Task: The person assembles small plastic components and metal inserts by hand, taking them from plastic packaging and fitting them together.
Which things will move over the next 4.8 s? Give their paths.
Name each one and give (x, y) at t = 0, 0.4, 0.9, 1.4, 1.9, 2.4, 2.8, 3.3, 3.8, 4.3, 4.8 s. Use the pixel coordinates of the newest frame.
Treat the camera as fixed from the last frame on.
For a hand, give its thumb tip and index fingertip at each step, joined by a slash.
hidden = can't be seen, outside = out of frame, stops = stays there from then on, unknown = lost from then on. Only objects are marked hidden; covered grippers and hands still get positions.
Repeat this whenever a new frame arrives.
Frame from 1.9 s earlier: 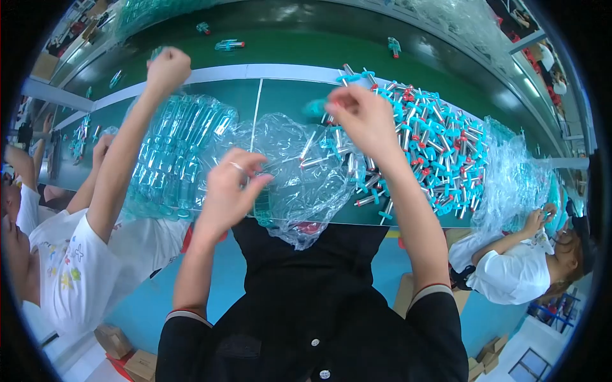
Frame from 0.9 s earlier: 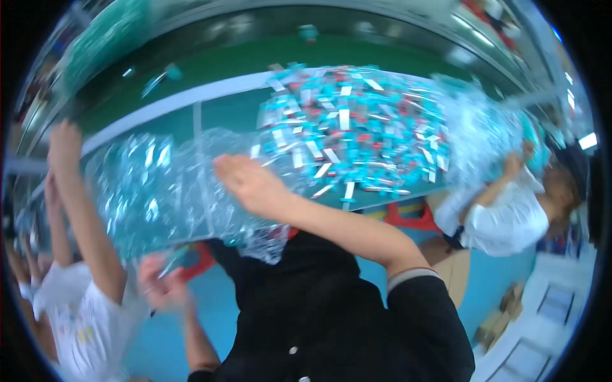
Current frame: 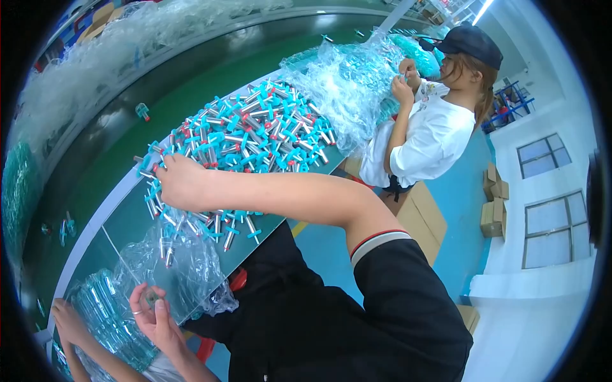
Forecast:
clear teal plastic shell: (153, 299) (152, 274) (171, 255) (180, 263) (178, 269) (177, 272) (182, 276) (182, 271) (186, 271) (154, 229) (86, 142)
metal insert with teal cap and red tip: hidden (162, 177) (171, 234) (180, 249) (167, 268) (164, 273) (171, 277) (170, 277) (171, 278) (128, 238) (70, 159)
left hand: (161, 300)/(142, 284) (167, 278)/(144, 255) (195, 259)/(173, 237) (205, 259)/(185, 237) (208, 268)/(190, 241) (212, 270)/(195, 243) (219, 274)/(203, 247) (213, 275)/(197, 247) (215, 278)/(197, 250) (157, 290)/(136, 277) (109, 292)/(94, 287)
right hand: (180, 197)/(178, 190) (172, 189)/(165, 178) (198, 235)/(193, 226) (203, 247)/(199, 236) (214, 244)/(205, 247) (214, 248)/(207, 251) (219, 251)/(211, 253) (213, 265)/(200, 256) (206, 267)/(200, 257) (179, 207)/(179, 200) (125, 203)/(121, 198)

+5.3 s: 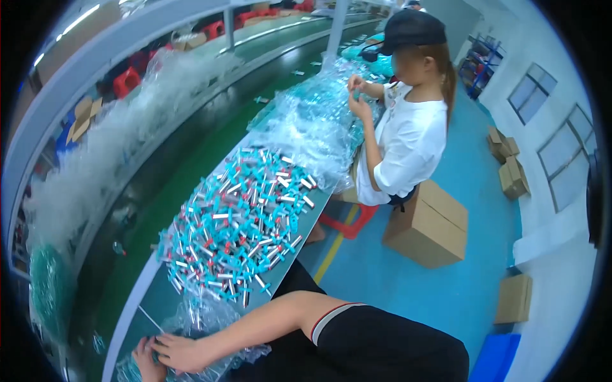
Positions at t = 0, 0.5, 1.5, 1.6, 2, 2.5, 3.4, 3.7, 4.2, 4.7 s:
clear teal plastic shell: hidden (157, 350) (109, 359) (129, 368) (163, 345) (178, 324) (190, 327) (194, 335) (199, 339) (201, 340)
metal insert with teal cap and red tip: hidden hidden hidden hidden (165, 236) (178, 313) (193, 316) (198, 325) (203, 332) (206, 332)
left hand: (159, 360)/(147, 337) (159, 360)/(152, 339) (110, 367)/(98, 352) (121, 371)/(116, 360) (156, 347)/(148, 332) (194, 326)/(164, 313) (206, 322)/(186, 310) (214, 331)/(191, 316) (222, 335)/(200, 322) (223, 335)/(202, 322)
right hand: (182, 371)/(164, 354) (195, 362)/(166, 342) (166, 329)/(156, 321) (154, 306)/(146, 303) (167, 223)/(163, 217) (182, 309)/(176, 304) (200, 314)/(191, 312) (205, 317)/(200, 318) (211, 324)/(207, 325) (213, 324)/(209, 324)

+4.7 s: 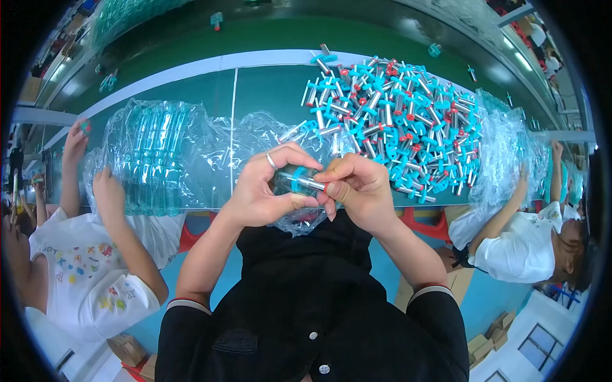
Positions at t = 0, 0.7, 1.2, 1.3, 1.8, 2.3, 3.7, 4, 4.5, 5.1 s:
clear teal plastic shell: (285, 180) (299, 178) (284, 175) (300, 129) (223, 35) stops
metal insert with teal cap and red tip: (308, 182) (312, 177) (302, 165) (320, 112) (280, 38) stops
left hand: (314, 202)/(315, 168) (296, 186)/(319, 167) (287, 186)/(289, 150) (236, 164)/(226, 138) (238, 206)/(234, 201) (249, 216)/(242, 206) (235, 206)/(235, 198) (239, 213)/(241, 203) (232, 243)/(233, 229) (211, 217)/(207, 208)
right hand: (325, 184)/(321, 180) (312, 185)/(316, 172) (308, 165)/(312, 155) (317, 114)/(322, 108) (278, 172)/(273, 152) (261, 242)/(257, 230) (248, 207)/(240, 186) (245, 209)/(240, 184) (241, 223)/(242, 180) (250, 215)/(239, 199)

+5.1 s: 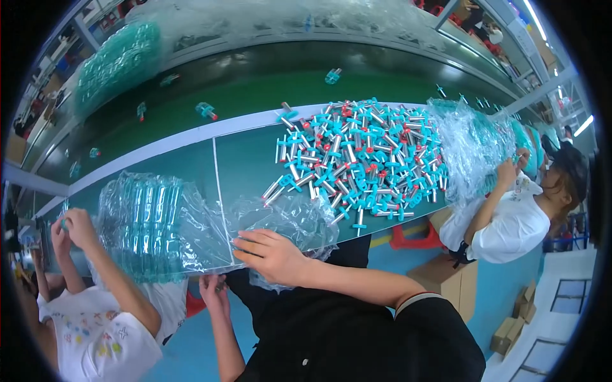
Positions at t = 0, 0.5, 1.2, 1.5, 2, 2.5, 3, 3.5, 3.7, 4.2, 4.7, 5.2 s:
clear plastic bag of teal shells: (206, 229) (187, 210) (204, 169) (200, 179) stops
clear teal plastic shell: (218, 283) (196, 289) (192, 256) (220, 273) (290, 180) (288, 181) (298, 192) (295, 195) (297, 197) (301, 206) stops
metal insert with teal cap and red tip: hidden hidden hidden hidden (415, 111) (429, 86) (328, 184) (322, 193) (323, 198) (323, 206) stops
left hand: (213, 276)/(207, 268) (174, 275)/(185, 275) (164, 227)/(191, 240) (201, 254)/(209, 248) (286, 184)/(289, 170) (293, 191)/(282, 167) (311, 210)/(303, 176) (311, 212)/(305, 177) (309, 218)/(307, 183) (315, 225)/(315, 192) stops
right hand: (251, 266)/(239, 252) (184, 210)/(173, 198) (226, 114)/(234, 97) (412, 112)/(410, 105) (423, 117)/(416, 109) (432, 97)/(430, 84) (334, 192)/(334, 179) (334, 200)/(329, 186) (338, 198)/(332, 196) (340, 205)/(333, 204) stops

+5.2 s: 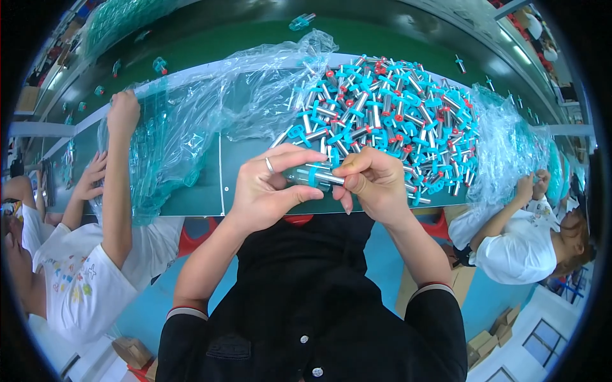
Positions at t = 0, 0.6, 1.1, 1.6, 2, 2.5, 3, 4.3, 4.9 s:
clear plastic bag of teal shells: (196, 124) (196, 124) (196, 124) (196, 124) (196, 124) (172, 124) (151, 124) (187, 130) (187, 130)
clear teal plastic shell: (300, 174) (302, 173) (313, 178) (304, 186) (373, 26) (331, 27) stops
metal insert with teal cap and red tip: (325, 177) (323, 175) (332, 182) (323, 187) (389, 30) (328, 38) stops
bare metal tube: hidden hidden hidden hidden hidden hidden (240, 101) (223, 83) (200, 76)
clear teal plastic shell: hidden hidden hidden hidden hidden hidden hidden (156, 192) (173, 154)
left hand: (316, 196)/(322, 159) (303, 194)/(314, 159) (288, 190)/(313, 164) (292, 199)/(307, 166) (215, 161)/(213, 148) (215, 122)/(195, 98) (182, 110)/(181, 92) (168, 195)/(154, 192) (193, 148)/(177, 130)
right hand: (343, 177)/(339, 176) (324, 190)/(324, 168) (313, 190)/(319, 179) (316, 193)/(316, 181) (389, 34)/(389, 34) (278, 146)/(283, 139) (244, 119)/(246, 103) (223, 94)/(223, 85) (222, 70)/(215, 76)

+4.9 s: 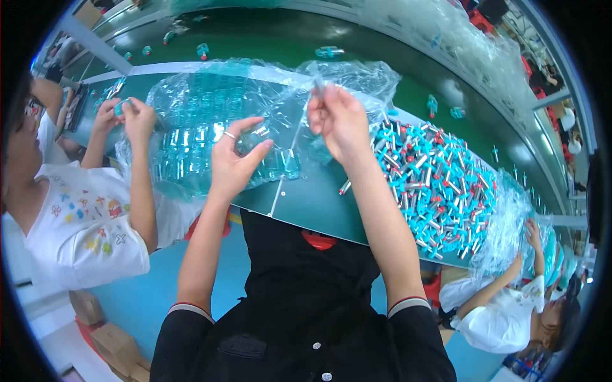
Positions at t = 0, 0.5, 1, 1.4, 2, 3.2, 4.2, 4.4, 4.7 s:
bare metal tube: (318, 88) (347, 199) (359, 183) stops
clear teal plastic shell: (251, 141) (290, 164) (347, 223) (328, 198) (340, 206) (340, 218) stops
metal insert with teal cap and red tip: hidden hidden (383, 163) (367, 192) (367, 206) (357, 222) stops
left hand: (273, 145)/(264, 122) (294, 174)/(291, 147) (353, 237)/(357, 215) (337, 211)/(337, 180) (346, 219)/(352, 191) (342, 234)/(357, 207) (342, 240)/(357, 212) stops
right hand: (329, 91)/(319, 92) (357, 211)/(359, 201) (383, 184)/(382, 173) (373, 199)/(376, 187) (371, 212)/(373, 201) (370, 226)/(366, 222) stops

